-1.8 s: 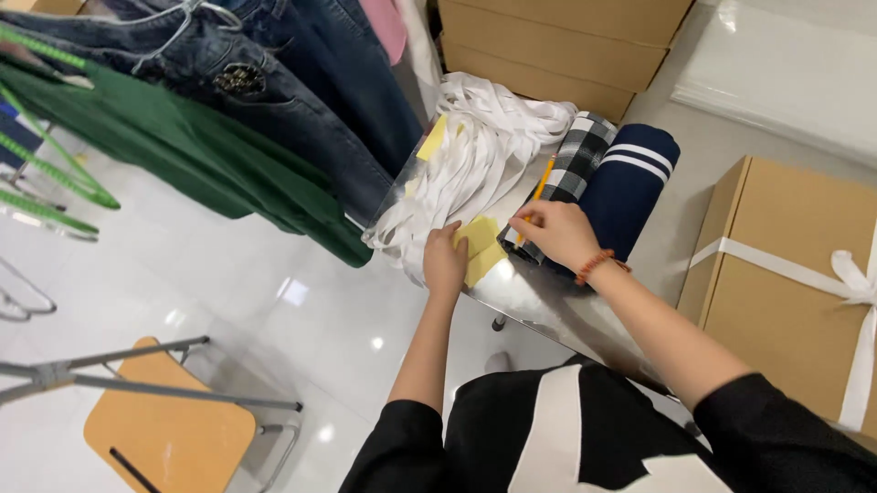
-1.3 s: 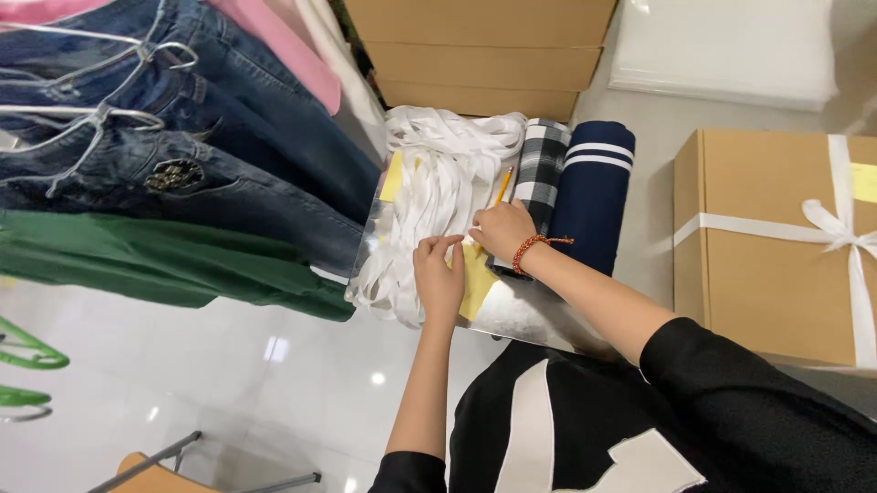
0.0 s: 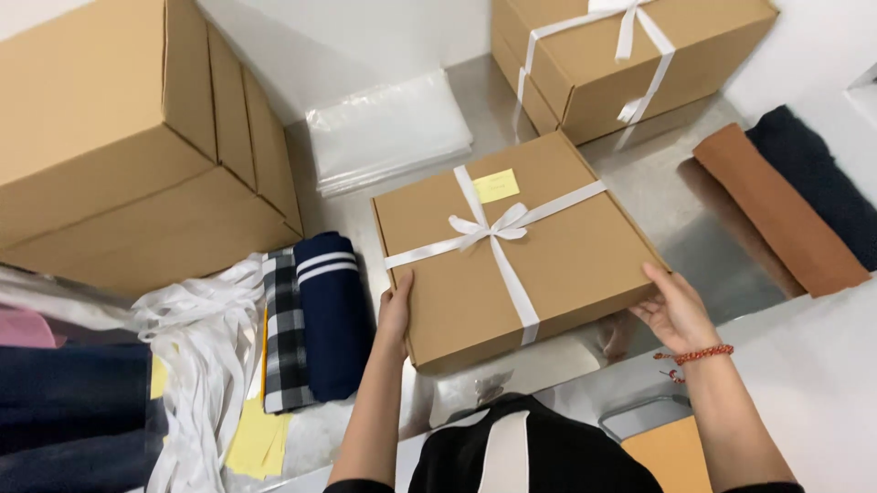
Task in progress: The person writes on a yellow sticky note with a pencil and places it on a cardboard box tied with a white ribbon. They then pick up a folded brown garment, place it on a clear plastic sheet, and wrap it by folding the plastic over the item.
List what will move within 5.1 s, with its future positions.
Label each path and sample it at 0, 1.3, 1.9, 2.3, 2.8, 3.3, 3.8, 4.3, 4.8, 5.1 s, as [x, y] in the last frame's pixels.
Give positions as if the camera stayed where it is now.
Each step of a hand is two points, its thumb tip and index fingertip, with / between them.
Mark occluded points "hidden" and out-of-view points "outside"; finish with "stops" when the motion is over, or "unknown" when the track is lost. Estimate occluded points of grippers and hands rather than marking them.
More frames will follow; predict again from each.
ribbon-tied cardboard box with yellow note: [514, 251] outside outside outside [557, 6] stops
clear plastic zip bag: [388, 127] [388, 127] [388, 127] [388, 127] [388, 127] [388, 127] [393, 125] [398, 124] [407, 110] [429, 121]
left hand: [407, 274]/[407, 288] [584, 22]/[536, 34] [604, 43]/[553, 41] [588, 73]/[558, 66] [437, 183]/[432, 176] [369, 198]/[357, 200] [343, 186]/[328, 191] [338, 180]/[335, 193] [323, 158]/[328, 165] [306, 157]/[313, 166]
right hand: [644, 265]/[651, 270] outside [763, 9]/[771, 22] [707, 39]/[722, 34] [538, 135]/[554, 130] [481, 151]/[485, 138] [472, 145]/[483, 131] [476, 127]/[485, 126] [495, 81]/[501, 80] [509, 64]/[519, 32]

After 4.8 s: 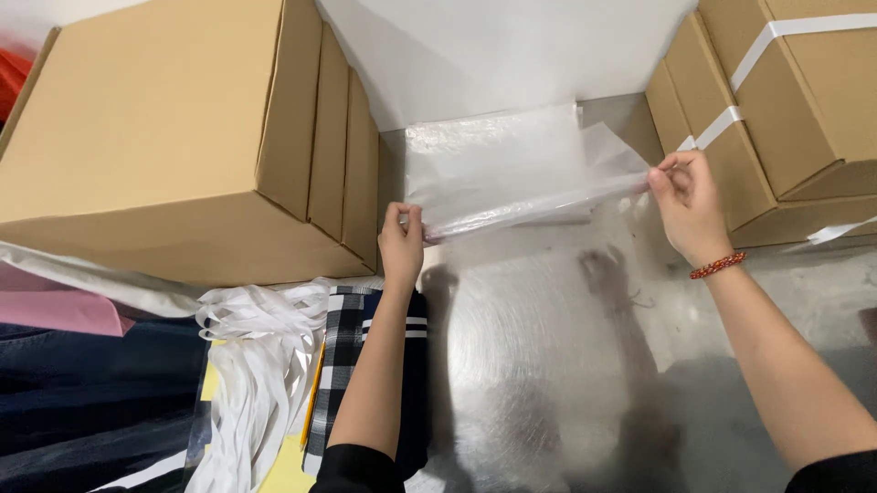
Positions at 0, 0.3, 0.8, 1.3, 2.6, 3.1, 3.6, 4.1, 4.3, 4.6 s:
clear plastic zip bag: [528, 178] [556, 214] [602, 289] [596, 307] [578, 339] [571, 330] [581, 321] [605, 331] [611, 327] [622, 328]
left hand: [415, 209]/[418, 216] [397, 213]/[403, 222] [482, 283]/[496, 292] [496, 365]/[496, 357] [517, 443]/[509, 459] [486, 411]/[485, 435] [503, 414]/[502, 435] [699, 457]/[689, 411] [698, 435]/[701, 402] [707, 427]/[705, 395]
right hand: [655, 172]/[663, 171] [698, 188]/[720, 130] [716, 336]/[734, 306] [754, 353]/[749, 339] [515, 443]/[502, 458] [609, 418]/[597, 428] [743, 393]/[728, 403] [768, 394]/[757, 411] [776, 393]/[766, 410] [798, 384]/[786, 401]

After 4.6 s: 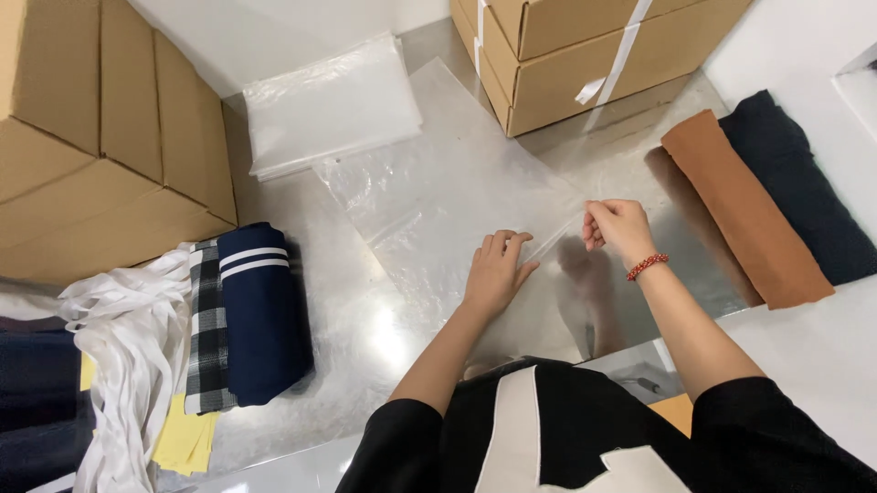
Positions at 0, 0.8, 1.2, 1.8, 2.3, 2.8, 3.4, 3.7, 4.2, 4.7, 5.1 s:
clear plastic zip bag: [445, 199] [452, 182] [452, 202] [452, 187] [394, 145] [395, 189] [394, 199] [398, 199] [396, 217] [385, 233] [391, 230]
rolled brown garment: [745, 211] [745, 211] [745, 211] [745, 211] [745, 211] [745, 211] [717, 222] [697, 232] [536, 298] [476, 306] [488, 299]
left hand: [533, 264]/[526, 239] [484, 236]/[483, 210] [471, 232]/[472, 199] [487, 240]/[494, 203] [509, 242]/[514, 204] [459, 245]/[462, 213] [418, 289]/[428, 252] [425, 285]/[425, 265] [423, 291]/[424, 271] [443, 330]/[445, 296] [459, 312]/[464, 283]
right hand: [588, 207]/[583, 224] [481, 241]/[481, 239] [463, 245]/[462, 224] [396, 203]/[374, 147] [385, 188]/[361, 144] [602, 210]/[600, 198] [697, 223]/[722, 192] [683, 240]/[707, 194] [528, 307]/[500, 281] [460, 314]/[452, 292] [536, 324]/[535, 275]

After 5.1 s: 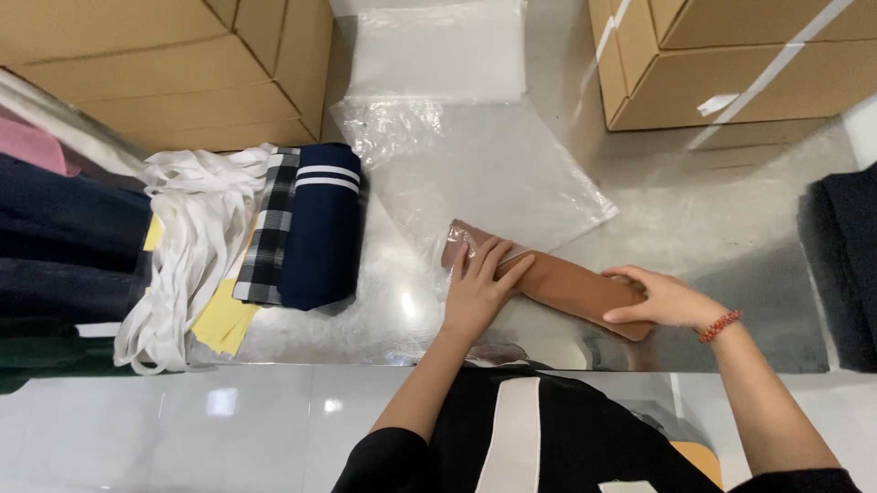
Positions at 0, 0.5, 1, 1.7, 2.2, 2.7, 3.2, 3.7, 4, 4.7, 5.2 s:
clear plastic zip bag: [473, 185] [467, 182] [455, 182] [442, 178] [446, 173] [461, 168] [481, 181] [525, 169] [525, 163] [513, 174] [477, 182]
rolled brown garment: [548, 281] [535, 255] [500, 234] [470, 218] [464, 201] [473, 201] [503, 219] [528, 208] [537, 213] [529, 202] [486, 180]
left hand: [513, 285]/[530, 258] [540, 276]/[524, 234] [563, 237]/[555, 213] [565, 236]/[561, 203] [557, 248]/[556, 217] [540, 237]/[556, 213] [548, 255]/[561, 217] [554, 226]/[550, 222] [532, 269]/[541, 260] [463, 284]/[431, 241] [434, 305]/[419, 262]
right hand: [593, 318]/[601, 273] [608, 274]/[610, 254] [583, 242]/[563, 237] [537, 239]/[533, 232] [525, 222]/[532, 204] [538, 221]/[534, 204] [566, 242]/[560, 241] [599, 264]/[599, 256] [588, 279]/[588, 270] [520, 260]/[516, 230] [491, 220]/[484, 222]

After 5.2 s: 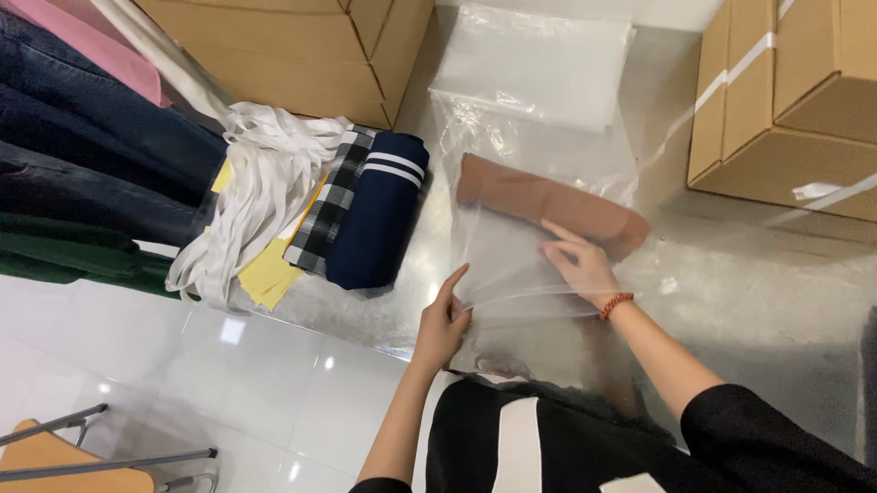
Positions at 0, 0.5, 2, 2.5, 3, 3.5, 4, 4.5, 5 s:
clear plastic zip bag: [541, 205] [547, 209] [557, 200] [563, 217] [558, 221] [559, 234] [534, 231] [553, 248] [556, 255]
rolled brown garment: [551, 205] [551, 205] [551, 175] [554, 177] [537, 176] [537, 171] [517, 152] [535, 186] [535, 186]
left hand: [467, 313]/[463, 267] [519, 288]/[527, 290] [677, 253]/[690, 250] [538, 323]/[555, 283] [511, 318]/[442, 304] [481, 344]/[450, 301] [475, 358]/[460, 306] [483, 370]/[480, 310] [477, 340]/[443, 312]
right hand: [545, 246]/[537, 245] [608, 216]/[571, 232] [613, 167]/[606, 173] [568, 169]/[573, 178] [563, 166]/[557, 176] [564, 160]/[565, 161] [543, 148]/[546, 160] [594, 214]/[638, 188] [568, 423]/[545, 388]

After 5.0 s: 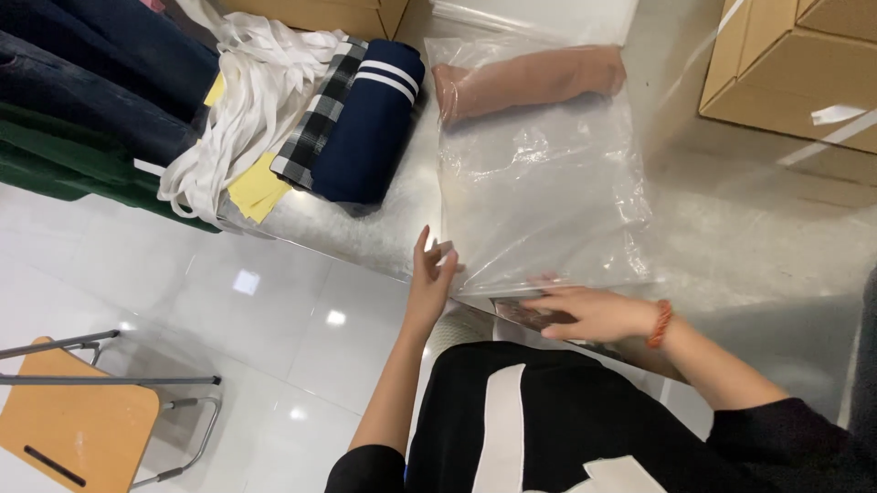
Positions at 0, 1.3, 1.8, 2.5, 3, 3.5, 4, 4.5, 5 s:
clear plastic zip bag: [541, 171] [533, 190] [537, 187] [539, 194] [542, 195] [537, 205] [533, 189] [530, 181] [537, 173]
left hand: [454, 253]/[425, 228] [516, 174]/[504, 130] [511, 182]/[501, 148] [516, 227]/[511, 199] [513, 261]/[498, 226] [634, 304]/[656, 267] [634, 226]/[629, 232] [594, 235]/[581, 256] [451, 272]/[443, 286]
right hand: [535, 332]/[519, 305] [518, 162]/[525, 121] [524, 177]/[517, 151] [517, 225]/[512, 199] [653, 250]/[657, 235] [684, 272]/[667, 263] [642, 220]/[641, 232] [640, 186]/[635, 211] [669, 173]/[664, 199]

